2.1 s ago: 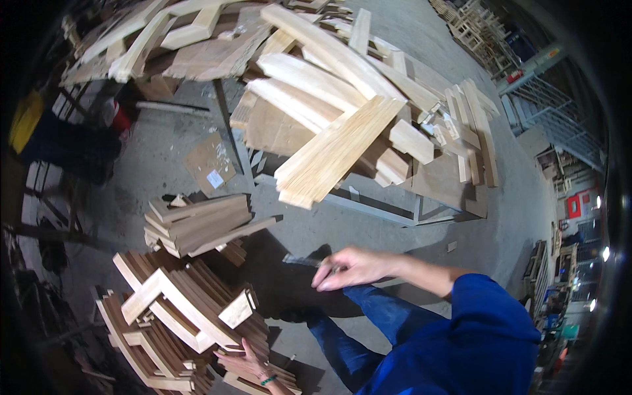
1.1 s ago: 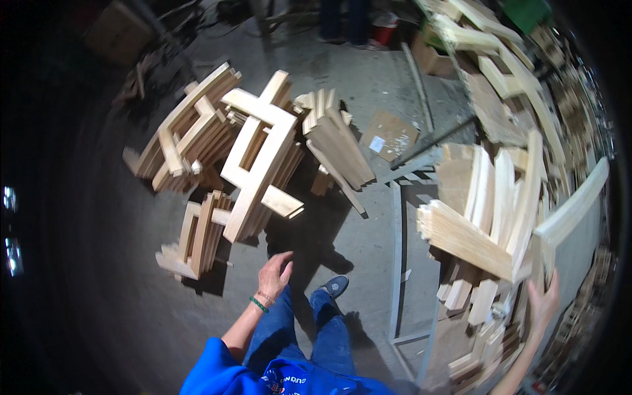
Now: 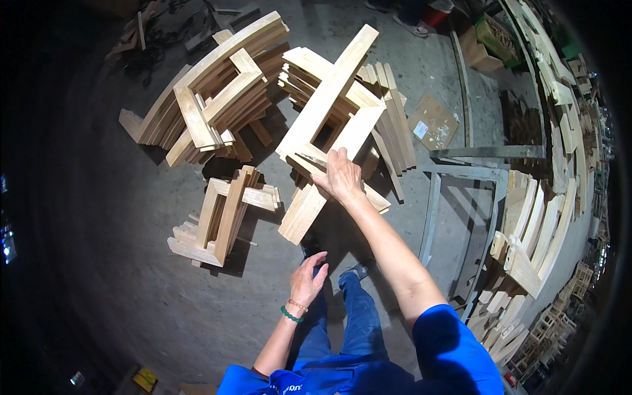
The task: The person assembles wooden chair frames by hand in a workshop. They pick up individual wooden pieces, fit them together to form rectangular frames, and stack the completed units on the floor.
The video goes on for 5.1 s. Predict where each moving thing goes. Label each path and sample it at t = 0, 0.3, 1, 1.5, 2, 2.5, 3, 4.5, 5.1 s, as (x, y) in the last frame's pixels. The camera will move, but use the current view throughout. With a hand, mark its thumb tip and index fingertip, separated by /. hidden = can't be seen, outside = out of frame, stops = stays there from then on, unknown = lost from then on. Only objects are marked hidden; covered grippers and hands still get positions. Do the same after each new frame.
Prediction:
thin metal scraper tool: (311, 160) (328, 171) hidden hidden hidden (403, 155) (366, 147) hidden (388, 173)
L-shaped wooden frame piece: (321, 104) (337, 92) (331, 103) stops
L-shaped wooden frame piece: hidden hidden (533, 294) (532, 268) (497, 228) (389, 143) (351, 131) (348, 145) (320, 182)
L-shaped wooden frame piece: hidden hidden hidden hidden hidden hidden hidden (568, 309) (370, 80)
left hand: (327, 266)/(324, 254) (332, 263)/(331, 250) (369, 278)/(369, 267) (378, 292)/(378, 280) (385, 291)/(383, 280) (366, 262)/(339, 214) (321, 220)/(306, 184) (329, 236)/(299, 212) (316, 233)/(291, 210)
right hand: (316, 177)/(333, 160) (323, 183)/(340, 164) (532, 301)/(529, 308) (540, 276)/(536, 272) unknown

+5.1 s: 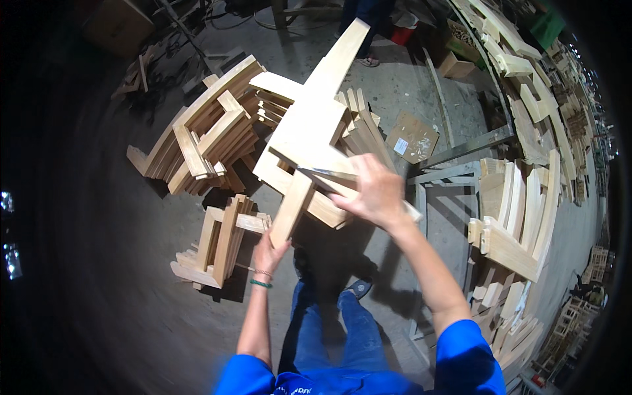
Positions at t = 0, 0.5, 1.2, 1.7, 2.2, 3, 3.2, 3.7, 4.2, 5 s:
thin metal scraper tool: (326, 173) (283, 187) (309, 209) (383, 262) (480, 306) hidden hidden hidden hidden (337, 190)
L-shaped wooden frame piece: (294, 202) (324, 153) (318, 157) (307, 153) (308, 153) (309, 157) (309, 157) (309, 157) (309, 157) hidden
L-shaped wooden frame piece: (318, 104) (299, 120) (293, 117) (283, 114) stops
L-shaped wooden frame piece: hidden hidden hidden hidden (558, 266) (544, 244) (544, 246) (561, 264) (337, 165) (331, 148)
left hand: (291, 245)/(268, 227) (294, 255)/(277, 233) (296, 255)/(268, 222) (292, 245)/(266, 214) (292, 242)/(261, 212) (282, 334)/(267, 321) (278, 337)/(261, 326) (298, 314)/(283, 298) (332, 269)/(301, 228) (308, 235)/(275, 196)
right hand: (338, 199)/(354, 166) (293, 202)/(304, 180) (313, 218)/(327, 196) (386, 270)/(394, 256) (485, 307)/(487, 298) (529, 257)/(531, 262) (545, 264)/(548, 268) (549, 294)/(556, 286) (315, 182)/(347, 179) (329, 212)/(346, 201)

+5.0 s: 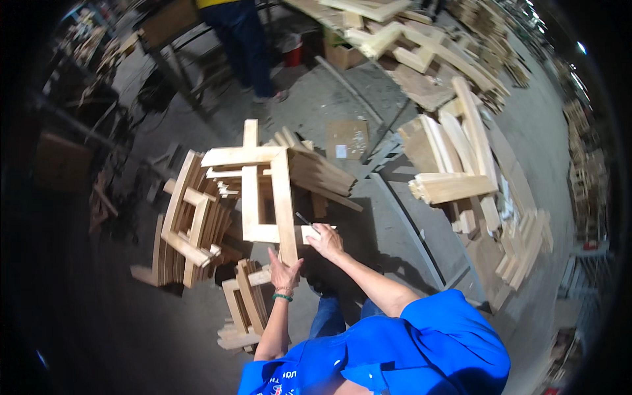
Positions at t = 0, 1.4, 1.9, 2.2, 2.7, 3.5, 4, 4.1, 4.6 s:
thin metal scraper tool: (304, 220) (302, 200) (299, 204) (304, 203) (318, 212) (336, 207) (338, 200) (336, 206) (328, 224)
L-shaped wooden frame piece: (251, 193) (309, 229) (307, 232) (310, 229) (324, 235) (338, 232) (343, 196) (350, 203) (350, 203)
L-shaped wooden frame piece: (283, 197) (289, 211) (286, 216) (286, 216) (286, 219) (289, 212) (300, 215) stops
left hand: (303, 261)/(267, 248) (294, 263)/(276, 253) (295, 266)/(276, 259) (293, 267)/(276, 261) (294, 272)/(276, 265) (294, 266)/(273, 250) (299, 268)/(287, 255) (300, 268)/(287, 256) (304, 263)/(287, 249)
right hand: (308, 238)/(315, 224) (294, 206)/(304, 202) (296, 213)/(305, 207) (301, 213)/(308, 205) (315, 219)/(322, 212) (331, 220)/(335, 213) (333, 210)/(337, 207) (334, 216)/(336, 215) (323, 234)/(323, 233)

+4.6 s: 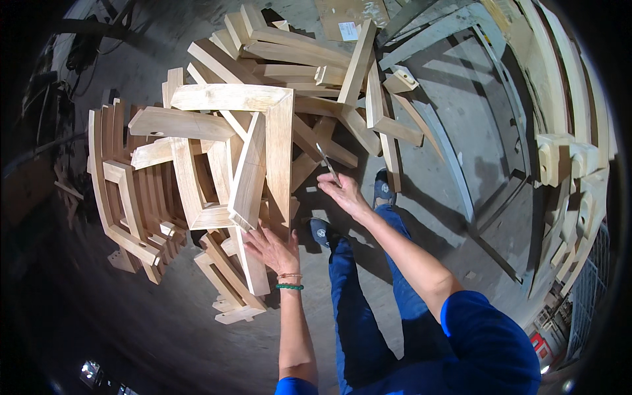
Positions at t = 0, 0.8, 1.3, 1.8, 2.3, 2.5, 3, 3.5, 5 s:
thin metal scraper tool: (328, 164) (429, 285) (471, 323) (516, 285) (574, 310) (575, 276) hidden hidden hidden
stack of L-shaped wooden frame pieces: hidden (578, 231) (578, 231) (578, 231) (578, 231) (578, 234) (559, 212) (559, 217) (589, 202)
left hand: (295, 235)/(261, 221) (329, 316)/(323, 319) (363, 328)/(353, 321) (439, 310)/(432, 300) (557, 289)/(554, 278) (588, 263)/(584, 256) (572, 202)/(569, 207) (572, 202)/(567, 213) (594, 230)/(589, 230)
right hand: (321, 186)/(320, 181) (429, 289)/(426, 288) (464, 326)/(461, 325) (507, 300)/(503, 293) (573, 307)/(575, 297) (579, 271)/(575, 262) (571, 224)/(566, 220) (572, 227)/(569, 222) (588, 241)/(586, 236)

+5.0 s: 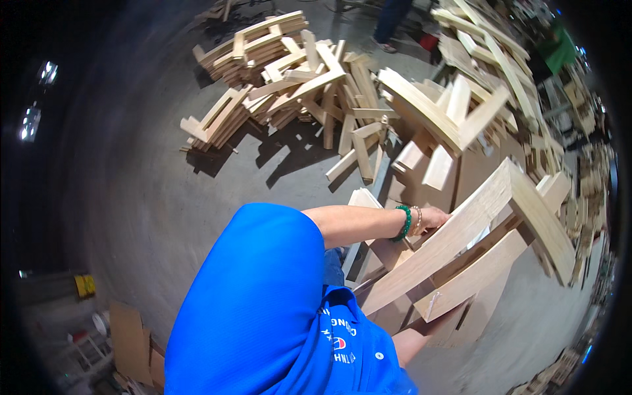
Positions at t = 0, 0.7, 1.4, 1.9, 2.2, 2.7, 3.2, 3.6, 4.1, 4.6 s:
thin metal scraper tool: hidden hidden (174, 144) (164, 124) (175, 115) (209, 115) (221, 117) (225, 118) (240, 121) hidden
stack of L-shaped wooden frame pieces: (469, 252) (235, 159) (187, 177) (163, 151) (164, 126) (198, 122) (213, 116) stops
left hand: (457, 219)/(452, 228) (210, 174)/(220, 175) (180, 199)/(190, 196) (153, 170)/(162, 170) (148, 143)/(156, 146) (181, 121)/(186, 128) (199, 112)/(202, 118) (200, 112)/(203, 119) (198, 109)/(200, 115) (196, 107)/(198, 113)
right hand: (455, 287)/(454, 280) (241, 140)/(239, 145) (175, 154)/(182, 158) (162, 129)/(168, 133) (168, 115)/(174, 121) (203, 117)/(206, 118) (215, 115)/(219, 116) (217, 118)/(220, 118) (233, 117)/(234, 121) (257, 120)/(257, 121)

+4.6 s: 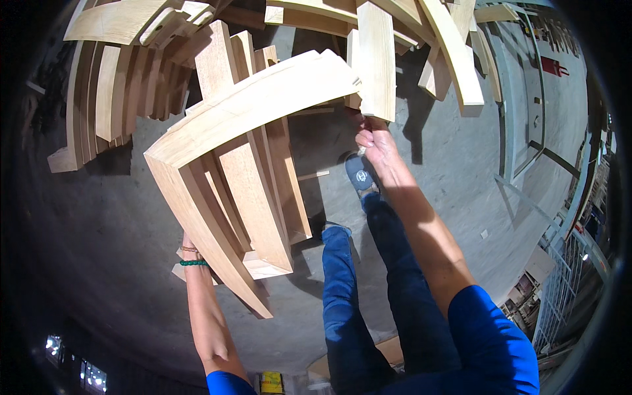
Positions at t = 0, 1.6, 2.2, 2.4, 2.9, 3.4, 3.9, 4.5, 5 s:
thin metal scraper tool: hidden hidden (371, 207) (388, 209) (411, 221) (414, 263) (503, 258) (544, 252) (576, 244)
stack of L-shaped wooden frame pieces: (229, 183) (250, 174) (236, 173) (237, 179) (242, 163) stops
left hand: (193, 209)/(207, 208) (199, 183)/(219, 180) (224, 197)/(196, 177) (227, 195)/(193, 169) (327, 266)/(299, 245) (323, 305)/(311, 304) (345, 349)/(320, 342) (443, 303)/(432, 289) (549, 201)/(537, 187)
right hand: (366, 110)/(366, 111) (379, 119)/(371, 116) (359, 218)/(351, 213) (374, 221)/(369, 217) (394, 234)/(388, 230) (402, 269)/(393, 266) (495, 266)/(490, 261) (502, 272)/(500, 267) (578, 238)/(578, 232)

